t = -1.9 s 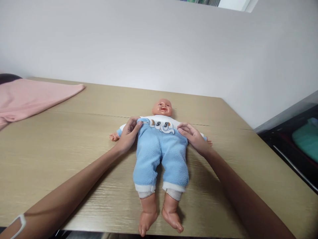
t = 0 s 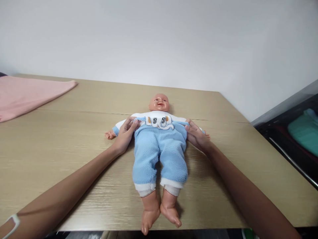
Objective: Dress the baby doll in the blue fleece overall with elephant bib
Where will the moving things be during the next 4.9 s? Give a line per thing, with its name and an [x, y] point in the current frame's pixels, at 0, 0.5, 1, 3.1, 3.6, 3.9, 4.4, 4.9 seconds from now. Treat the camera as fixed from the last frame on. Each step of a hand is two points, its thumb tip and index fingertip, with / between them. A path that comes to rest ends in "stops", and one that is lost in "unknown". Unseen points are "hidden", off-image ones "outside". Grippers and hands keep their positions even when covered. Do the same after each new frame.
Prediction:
left hand: [138, 120]/[138, 123] [140, 121]/[138, 126] [136, 120]/[136, 121] [128, 116]/[130, 120] [136, 111]/[135, 116] [139, 107]/[137, 113] [144, 105]/[146, 108] unknown
right hand: [185, 124]/[185, 127] [175, 128]/[180, 133] [181, 123]/[182, 125] [142, 118]/[135, 118] [143, 118]/[149, 118] [147, 108]/[153, 111] [154, 106]/[157, 110] [157, 108]/[161, 112]

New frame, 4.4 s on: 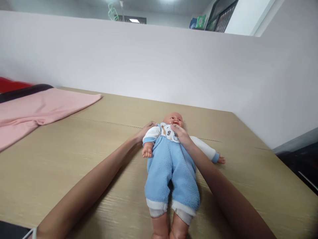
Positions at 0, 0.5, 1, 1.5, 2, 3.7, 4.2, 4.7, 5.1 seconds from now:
right hand: [168, 124]/[169, 128] [170, 126]/[173, 130] [180, 136]/[183, 139] [208, 161]/[209, 148] [214, 146]/[217, 141] unknown

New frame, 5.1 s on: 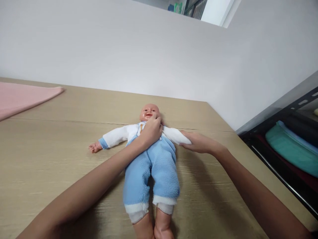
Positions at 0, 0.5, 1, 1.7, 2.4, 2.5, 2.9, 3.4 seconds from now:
left hand: [159, 124]/[163, 125] [134, 131]/[138, 131] [127, 137]/[125, 141] [129, 144]/[129, 144] [129, 139]/[131, 139] [129, 139]/[131, 140] [128, 138]/[127, 139] [128, 140]/[128, 143]
right hand: [182, 143]/[173, 133] [172, 144]/[169, 142] [172, 134]/[172, 138] [168, 142]/[170, 144] [168, 139]/[164, 140] [168, 140]/[165, 142] [169, 143]/[172, 143] [182, 141]/[183, 136]

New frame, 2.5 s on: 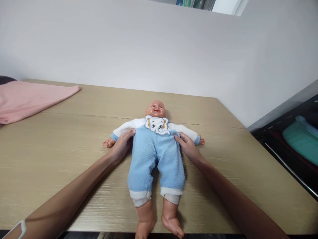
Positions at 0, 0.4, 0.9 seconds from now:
right hand: [173, 133]/[171, 136] [175, 136]/[177, 137] [187, 135]/[189, 131]

